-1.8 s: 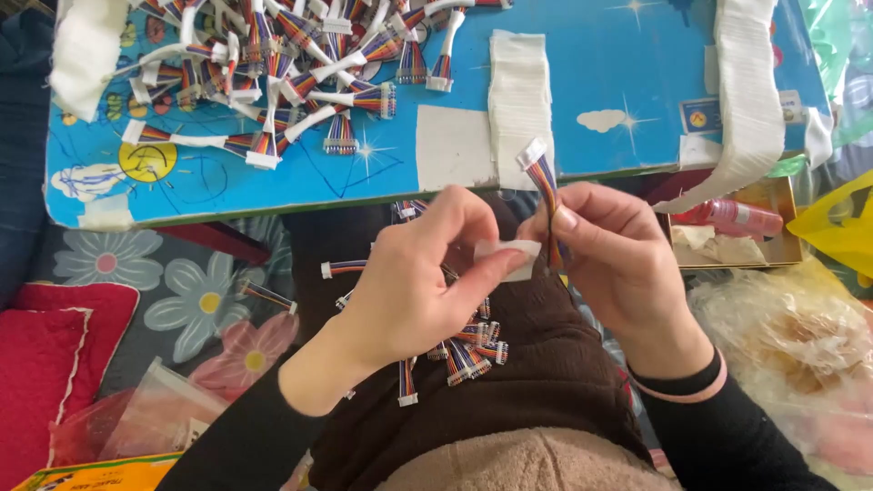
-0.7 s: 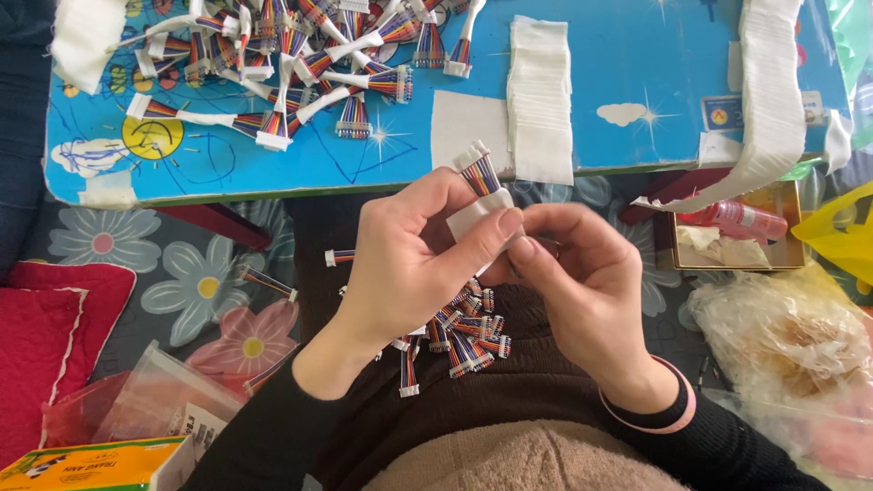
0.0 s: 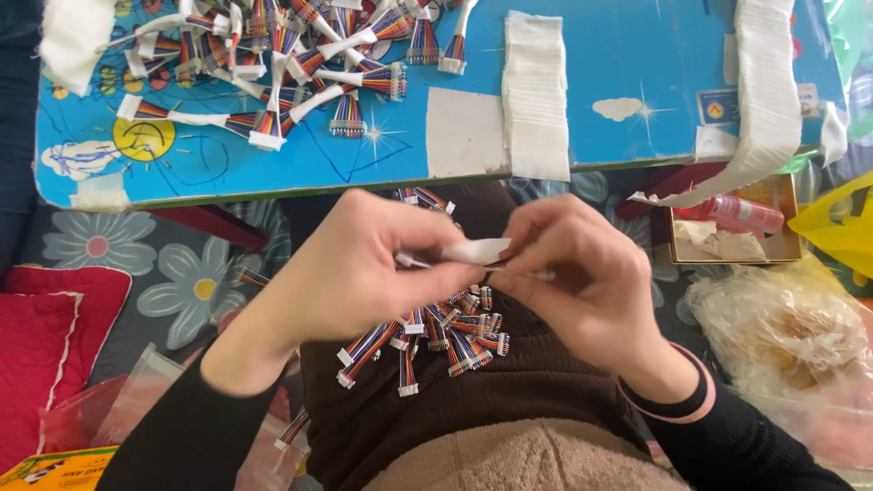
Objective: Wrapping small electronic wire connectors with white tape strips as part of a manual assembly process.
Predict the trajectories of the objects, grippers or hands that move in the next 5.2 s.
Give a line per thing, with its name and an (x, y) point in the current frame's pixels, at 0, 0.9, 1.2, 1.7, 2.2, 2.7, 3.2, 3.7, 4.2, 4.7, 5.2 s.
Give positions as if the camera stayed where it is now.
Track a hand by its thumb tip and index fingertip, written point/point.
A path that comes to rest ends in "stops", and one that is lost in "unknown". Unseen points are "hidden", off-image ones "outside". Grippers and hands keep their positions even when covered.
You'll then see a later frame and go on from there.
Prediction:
multicolored wire connector: (475, 266) (461, 271) (455, 263) (311, 118) hidden hidden hidden hidden hidden hidden hidden
white tape strip: (476, 251) (461, 274) (411, 222) (314, 120) hidden hidden hidden hidden hidden hidden hidden
multicolored wire connector: hidden hidden hidden hidden hidden (438, 269) (454, 269) (480, 265) (650, 120) (642, 116) (640, 116)
left hand: (481, 276)/(470, 290) (459, 273)/(441, 281) (476, 264)/(434, 260) (324, 75)/(318, 109) (395, 265)/(405, 257) (436, 282)/(434, 226) (452, 235)/(448, 219) (490, 270)/(484, 283) (505, 117)/(504, 123) (483, 137)/(505, 126) (508, 117)/(500, 124)
right hand: (490, 278)/(513, 277) (491, 278)/(470, 265) (477, 298)/(464, 260) (428, 252)/(426, 256) (453, 266)/(412, 270) (444, 296)/(430, 295) (461, 274)/(436, 302) (485, 294)/(451, 300) (640, 143)/(614, 146) (633, 133)/(603, 136) (635, 132)/(601, 139)

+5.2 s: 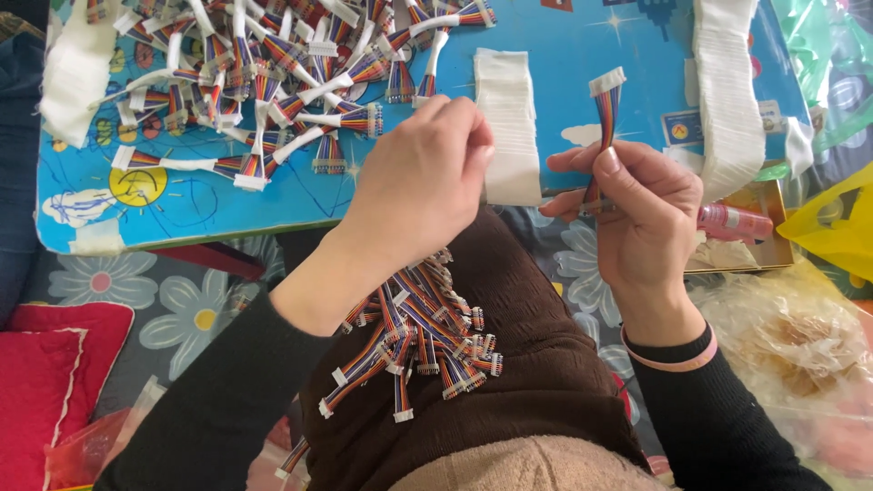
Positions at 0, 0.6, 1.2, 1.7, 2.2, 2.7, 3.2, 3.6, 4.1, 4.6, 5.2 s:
multicolored wire connector: (606, 140) (609, 142) (536, 221) (482, 238) (457, 236) (460, 293) (464, 301) (456, 295) (453, 292) (329, 202) (189, 101)
white tape strip: hidden hidden (476, 251) (478, 256) (456, 239) (459, 266) (475, 295) (462, 293) (460, 290) (337, 200) (190, 94)
left hand: (482, 146)/(475, 152) (488, 157)/(489, 179) (503, 283)/(422, 147) (500, 262)/(482, 272) (494, 243)/(472, 252) (467, 298)/(474, 287) (468, 321)/(465, 305) (440, 277)/(437, 291) (465, 292)/(434, 293) unknown
right hand: (601, 155)/(571, 162) (603, 158)/(574, 162) (549, 240)/(530, 252) (496, 259)/(480, 242) (498, 266)/(495, 252) (487, 290)/(494, 285) (492, 289)/(487, 285) (483, 295)/(470, 287) (474, 292)/(467, 284) (414, 293)/(420, 296) (438, 262)/(424, 261)

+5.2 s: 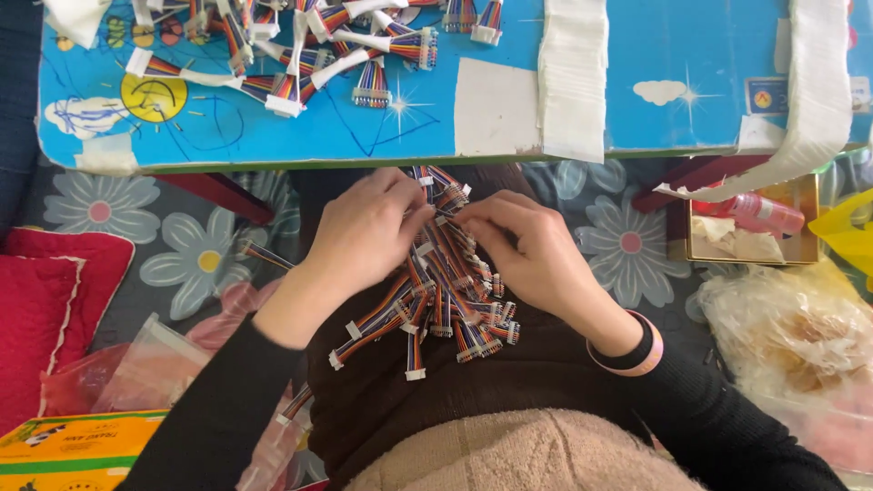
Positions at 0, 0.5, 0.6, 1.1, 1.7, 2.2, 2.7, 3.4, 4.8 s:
multicolored wire connector: hidden (490, 241) (482, 246) (520, 249) (668, 110) (667, 104) (666, 111) (605, 166) (520, 230)
white tape strip: hidden hidden hidden hidden hidden hidden hidden (551, 223) (508, 227)
left hand: (424, 214)/(418, 213) (467, 241)/(473, 184) (467, 214)/(475, 173) (540, 257)/(545, 260) (546, 93)/(540, 93) (548, 101)/(542, 104) (556, 112)/(550, 104) (559, 221)/(531, 200) (488, 210)/(471, 255)
right hand: (471, 222)/(456, 219) (495, 246)/(483, 257) (490, 258)/(474, 267) (529, 278)/(515, 294) (657, 130)/(632, 134) (658, 127)/(633, 126) (658, 131)/(629, 134) (613, 195)/(582, 195) (534, 246)/(538, 241)

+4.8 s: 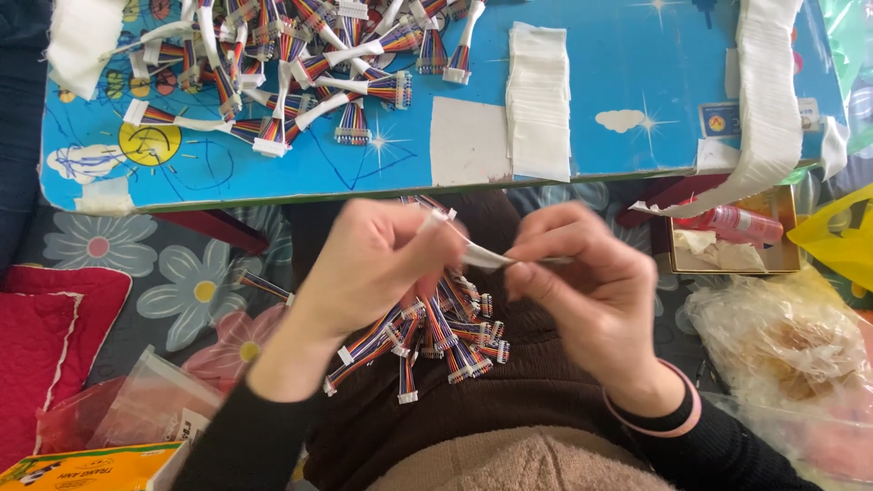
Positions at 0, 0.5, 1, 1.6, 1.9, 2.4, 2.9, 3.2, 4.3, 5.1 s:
multicolored wire connector: (494, 258) (485, 280) (493, 287) (477, 282) (470, 278) (481, 272) (286, 58) hidden hidden outside
white tape strip: (483, 255) (479, 255) (495, 284) (475, 284) (468, 278) (478, 273) hidden hidden hidden outside
multicolored wire connector: hidden hidden hidden hidden hidden hidden hidden hidden (459, 277) (534, 227)
left hand: (459, 242)/(451, 282) (480, 291)/(490, 282) (491, 308)/(486, 296) (478, 286)/(467, 276) (469, 268)/(445, 284) (488, 284)/(452, 278) (258, 10)/(271, 78) (398, 154)/(391, 126) (452, 253)/(453, 240) (513, 225)/(521, 214)
right hand: (509, 272)/(513, 267) (502, 288)/(508, 286) (506, 286)/(504, 280) (494, 281)/(485, 274) (500, 279)/(478, 281) (498, 273)/(484, 268) (440, 298)/(459, 282) (442, 291)/(459, 278) (473, 287)/(455, 295) (545, 246)/(524, 258)

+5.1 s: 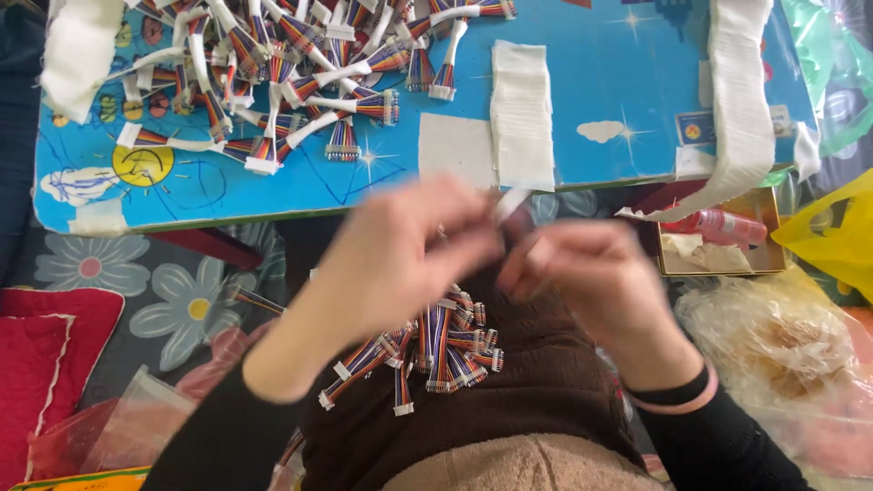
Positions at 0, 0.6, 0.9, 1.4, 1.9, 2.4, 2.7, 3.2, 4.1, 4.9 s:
multicolored wire connector: (520, 239) (604, 157) (601, 154) (609, 153) (606, 155) (618, 156) (577, 197) (519, 218) (499, 249) (477, 279)
white tape strip: hidden hidden hidden hidden hidden (576, 246) (514, 244) (501, 249) (494, 236) (480, 276)
left hand: (498, 238)/(505, 226) (500, 134)/(499, 139) (482, 144)/(499, 137) (497, 134)/(498, 141) (513, 145)/(503, 147) (554, 245)/(548, 236) (531, 244)/(501, 221) (519, 255)/(501, 258) (470, 267)/(476, 281) (465, 281)/(462, 284)
right hand: (532, 257)/(512, 269) (603, 171)/(581, 179) (600, 170)/(581, 173) (605, 166)/(584, 174) (604, 170)/(584, 175) (616, 171)/(596, 174) (583, 217)/(563, 226) (524, 227)/(512, 214) (510, 261)/(523, 254) (488, 289)/(482, 273)

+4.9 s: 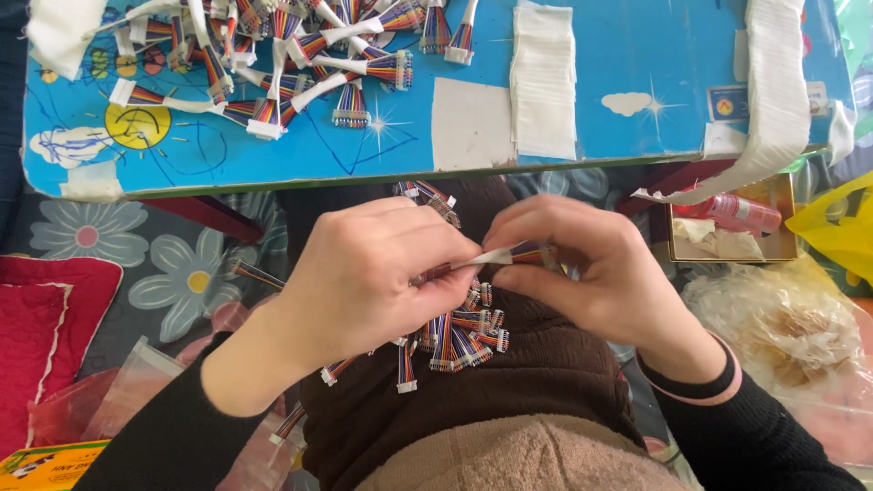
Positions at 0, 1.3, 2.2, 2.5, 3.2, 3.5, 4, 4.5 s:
multicolored wire connector: (488, 259) (363, 89) hidden hidden hidden hidden hidden hidden
white tape strip: (491, 256) (362, 86) hidden hidden hidden hidden hidden hidden
multicolored wire connector: hidden hidden (457, 298) (466, 274) (488, 268) (465, 271) (473, 285) (652, 109)
left hand: (476, 261)/(473, 264) (396, 94)/(388, 113) (441, 297)/(422, 291) (461, 291)/(445, 294) (457, 275)/(470, 251) (459, 250)/(452, 231) (488, 294)/(492, 302) (506, 97)/(506, 105)
right hand: (499, 271)/(493, 253) (435, 260)/(440, 246) (459, 269)/(461, 267) (480, 284)/(463, 264) (479, 247)/(476, 263) (466, 275)/(448, 301) (484, 302)/(453, 328) (644, 132)/(621, 136)

